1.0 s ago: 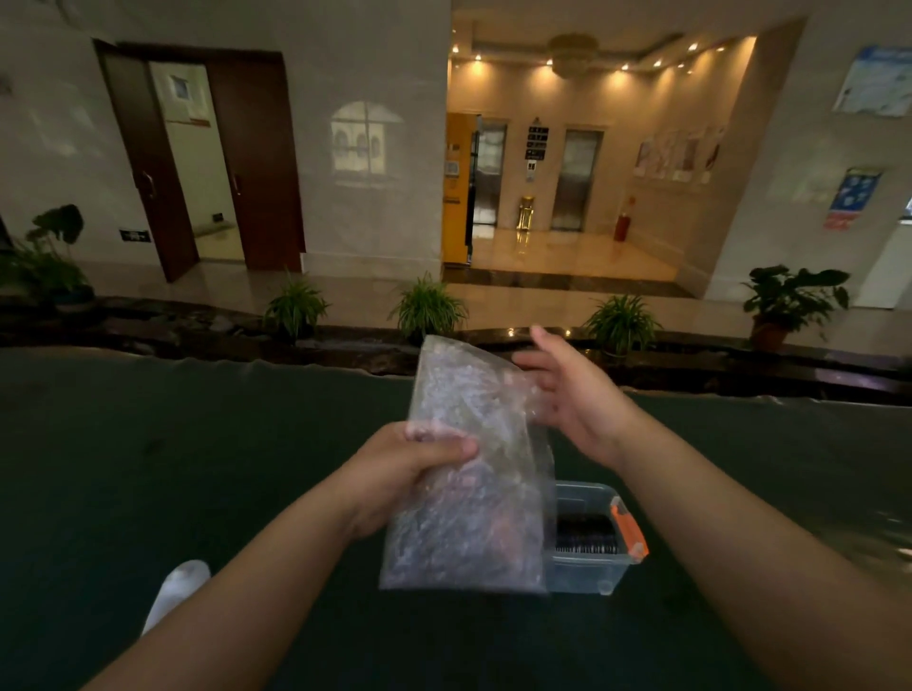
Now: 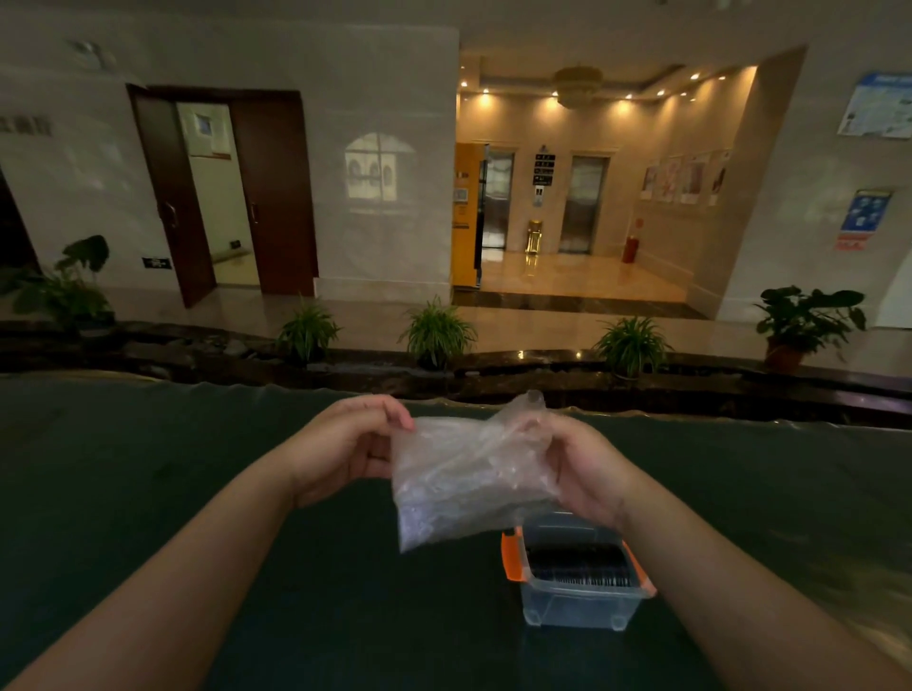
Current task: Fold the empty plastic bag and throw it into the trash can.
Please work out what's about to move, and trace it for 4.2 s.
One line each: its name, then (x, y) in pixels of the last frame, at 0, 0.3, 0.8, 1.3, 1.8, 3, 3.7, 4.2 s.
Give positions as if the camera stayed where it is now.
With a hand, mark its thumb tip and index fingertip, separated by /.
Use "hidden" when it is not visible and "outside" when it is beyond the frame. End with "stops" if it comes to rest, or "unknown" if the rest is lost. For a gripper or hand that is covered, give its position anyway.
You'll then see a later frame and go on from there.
clear plastic bag: (470, 473) (465, 506) (465, 434) (470, 430) (487, 463) outside outside outside
left hand: (401, 421)/(412, 425) (454, 456)/(462, 444) (473, 432)/(470, 425) (429, 414)/(437, 415) (472, 473)/(471, 437) outside outside outside
right hand: (520, 426)/(498, 433) (485, 455)/(482, 438) (480, 422)/(465, 430) (500, 422)/(477, 409) (506, 465)/(499, 442) outside outside outside

